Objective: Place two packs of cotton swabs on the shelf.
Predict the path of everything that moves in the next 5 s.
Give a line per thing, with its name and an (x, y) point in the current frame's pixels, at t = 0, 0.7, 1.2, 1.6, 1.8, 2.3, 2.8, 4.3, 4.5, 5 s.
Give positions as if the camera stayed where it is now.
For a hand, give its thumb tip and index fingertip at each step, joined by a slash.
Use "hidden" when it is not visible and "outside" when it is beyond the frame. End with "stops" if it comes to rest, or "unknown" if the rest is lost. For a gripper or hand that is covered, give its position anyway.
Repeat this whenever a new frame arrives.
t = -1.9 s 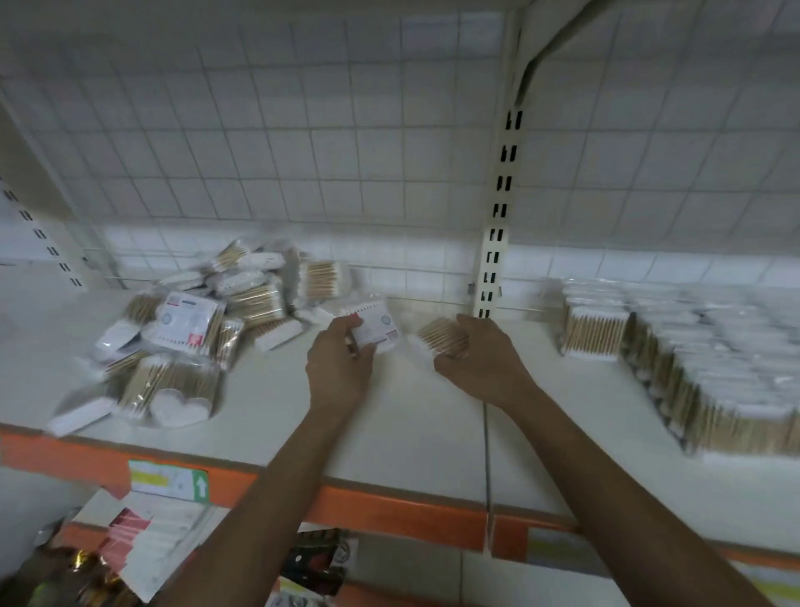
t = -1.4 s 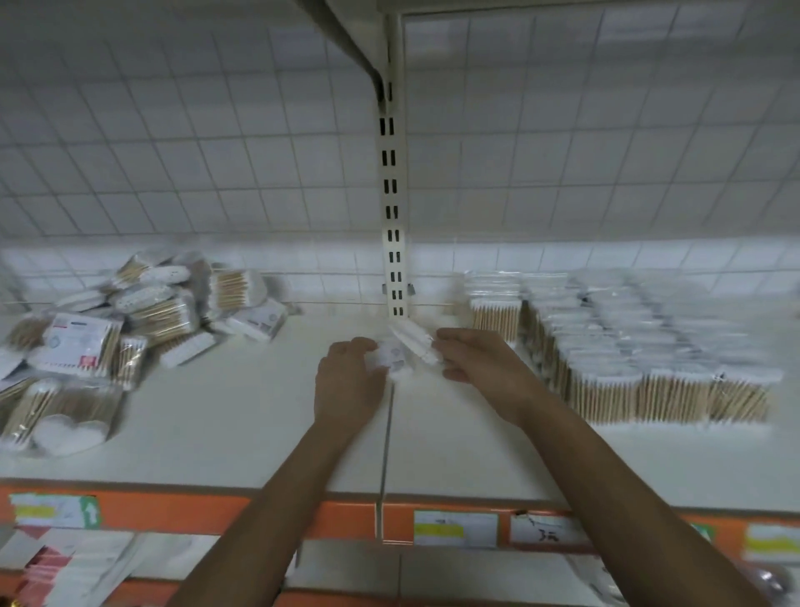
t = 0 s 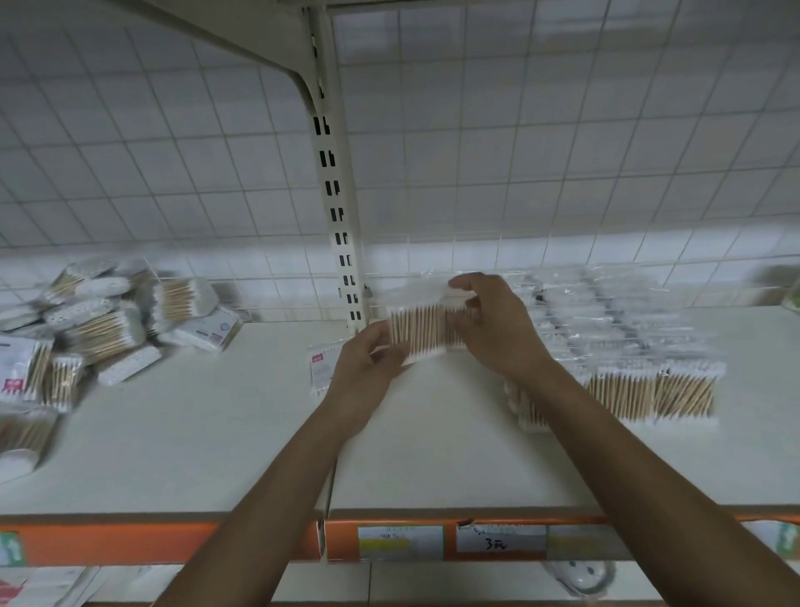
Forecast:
flat bag of cotton swabs: (422, 325) (459, 334) (457, 333) (459, 332) (459, 332) (459, 332) (459, 332) hidden hidden hidden
flat bag of cotton swabs: (326, 368) (326, 368) (326, 368) (326, 368) (326, 368) (347, 363) (350, 347) (461, 346) stops
left hand: (402, 347)/(413, 328) (452, 345)/(440, 332) (444, 342)/(418, 316) (455, 344)/(442, 332) (451, 343)/(430, 333) (330, 350)/(319, 332) (333, 323)/(347, 346) (445, 349)/(438, 343) (445, 350)/(438, 345) (323, 347)/(317, 328)
right hand: (452, 313)/(447, 281) (475, 307)/(462, 306) (494, 301)/(469, 289) (497, 301)/(475, 294) (484, 296)/(466, 285) (369, 356)/(371, 345) (345, 369)/(351, 348) (486, 313)/(474, 311) (488, 313)/(474, 308) (340, 352)/(333, 333)

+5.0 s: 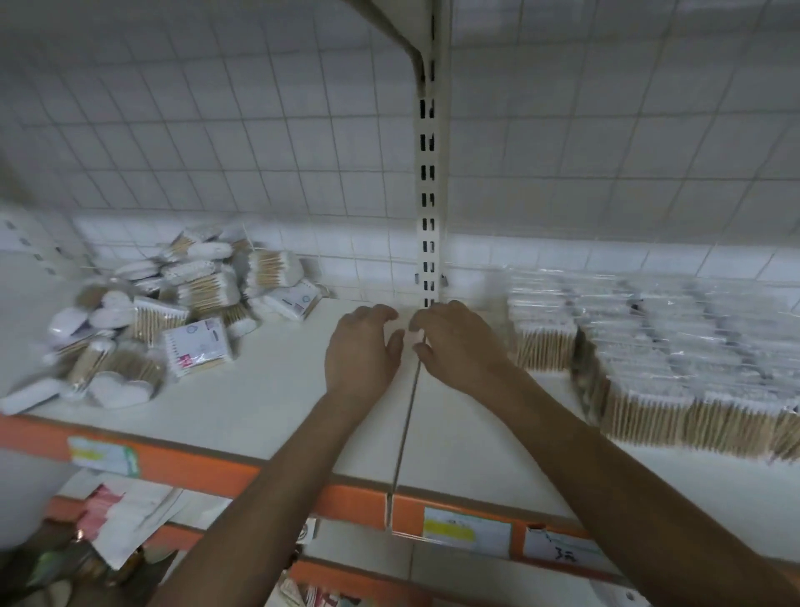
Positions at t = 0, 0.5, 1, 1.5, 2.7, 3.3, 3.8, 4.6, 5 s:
heart-shaped cotton swab box: (272, 269) (272, 269) (260, 270) (279, 269) (689, 404) outside outside outside outside
flat bag of cotton swabs: (198, 345) (206, 343) (212, 341) (250, 321) (560, 379) (496, 409) stops
left hand: (397, 329)/(392, 310) (245, 352)/(222, 308) (211, 353)/(201, 320) (241, 336)/(230, 302) (595, 404)/(576, 368) outside outside outside outside
right hand: (414, 336)/(408, 317) (282, 317)/(283, 297) (277, 286)/(275, 246) (287, 293)/(300, 255) (688, 433)/(710, 382) outside outside outside outside

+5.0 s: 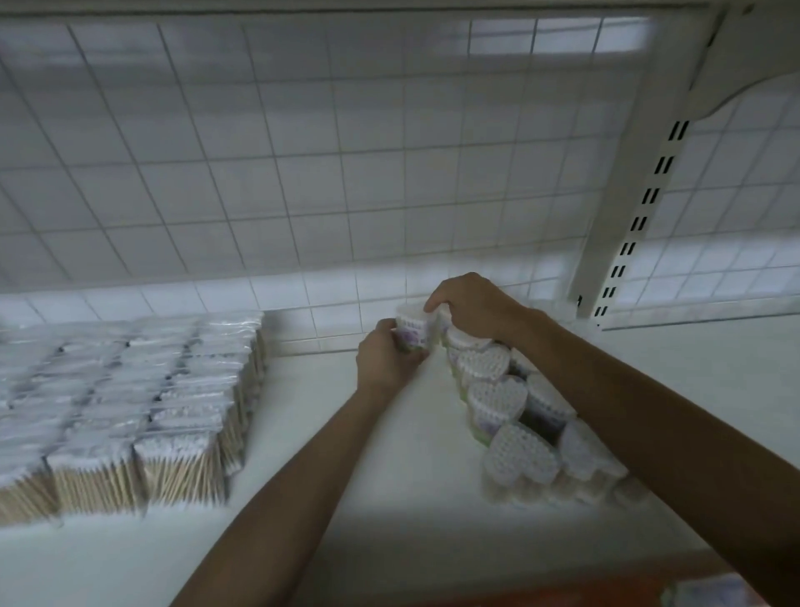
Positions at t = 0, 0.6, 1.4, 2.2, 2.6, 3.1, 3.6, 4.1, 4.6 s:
heart-shaped cotton swab box: (416, 327) (417, 325) (390, 343) hidden hidden hidden hidden hidden hidden
left hand: (428, 347)/(404, 332) (420, 346)/(393, 333) (156, 349)/(148, 311) outside outside outside outside outside outside
right hand: (460, 305)/(427, 307) (461, 297)/(430, 299) (166, 340)/(162, 326) outside outside outside (4, 398)/outside outside outside

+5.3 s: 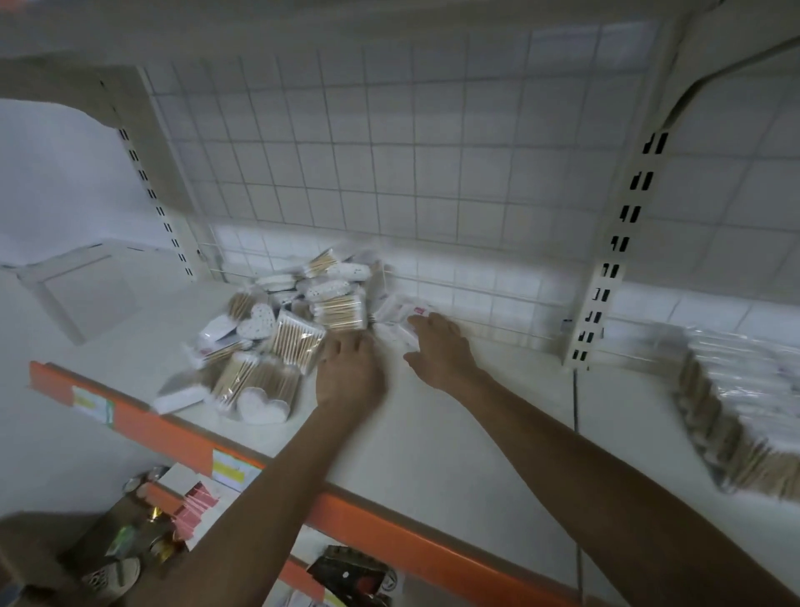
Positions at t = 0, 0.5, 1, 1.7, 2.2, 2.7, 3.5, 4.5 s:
flat bag of cotton swabs: (408, 319) (426, 334) (564, 344) (705, 411) (785, 490) (794, 495) (798, 496) hidden
flat bag of cotton swabs: (371, 351) (380, 352) (524, 396) (527, 409) (527, 409) (527, 409) (555, 408) outside
left hand: (370, 363)/(363, 337) (409, 390)/(407, 363) (541, 428)/(538, 403) (702, 447)/(678, 428) (763, 500)/(737, 480) (766, 493)/(744, 483) (563, 437)/(529, 385) (772, 513)/(761, 450)
right hand: (406, 350)/(414, 317) (443, 353)/(439, 325) (595, 364)/(610, 314) (769, 423)/(785, 364) outside outside (600, 430)/(587, 401) outside

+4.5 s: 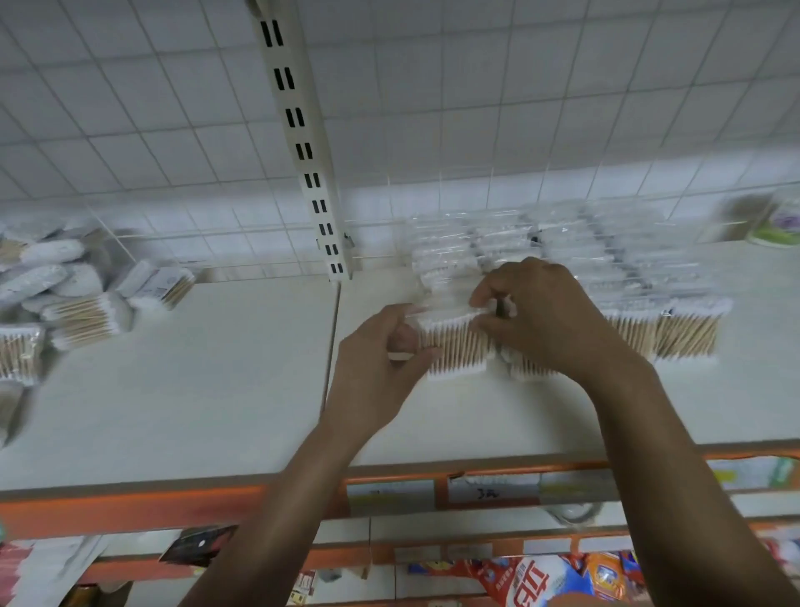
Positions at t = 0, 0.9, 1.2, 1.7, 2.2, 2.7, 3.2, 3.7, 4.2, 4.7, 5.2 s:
flat bag of cotton swabs: (450, 338) (475, 345) stops
flat bag of cotton swabs: (18, 353) (18, 353) (18, 353) (18, 353) (29, 344) (41, 336) (151, 301) (281, 270) (339, 218) (373, 239) (386, 254)
heart-shaped cotton swab box: (88, 319) (88, 319) (88, 319) (88, 319) (88, 319) (91, 315) (221, 296) (306, 332) (315, 344) stops
left hand: (437, 350)/(425, 305) (463, 346)/(435, 312) (412, 303)/(395, 291) (262, 329)/(239, 305) (23, 360)/outside outside (131, 287)/(112, 256) (274, 254)/(253, 221) (317, 226)/(304, 206) (350, 257)/(342, 276) (370, 259)/(368, 264)
right hand: (473, 319)/(470, 302) (541, 342)/(510, 292) (475, 313)/(461, 268) (267, 334)/(250, 286) (98, 348)/(96, 308) (123, 332)/(93, 290) (225, 315)/(222, 276) (317, 347)/(312, 309) (348, 232)/(384, 177) (388, 208)/(372, 207) (396, 222)/(382, 225)

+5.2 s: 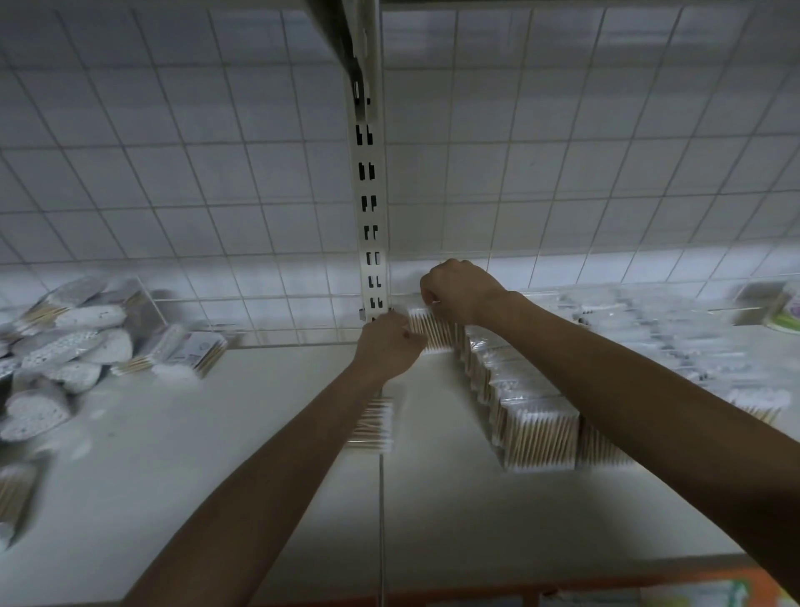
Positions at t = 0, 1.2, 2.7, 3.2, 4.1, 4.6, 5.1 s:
heart-shaped cotton swab box: (369, 424) (350, 439) outside outside outside outside outside
left hand: (419, 333)/(414, 338) (384, 419)/(366, 398) outside outside outside outside outside
right hand: (443, 298)/(428, 299) (375, 407)/(370, 396) outside outside outside outside outside

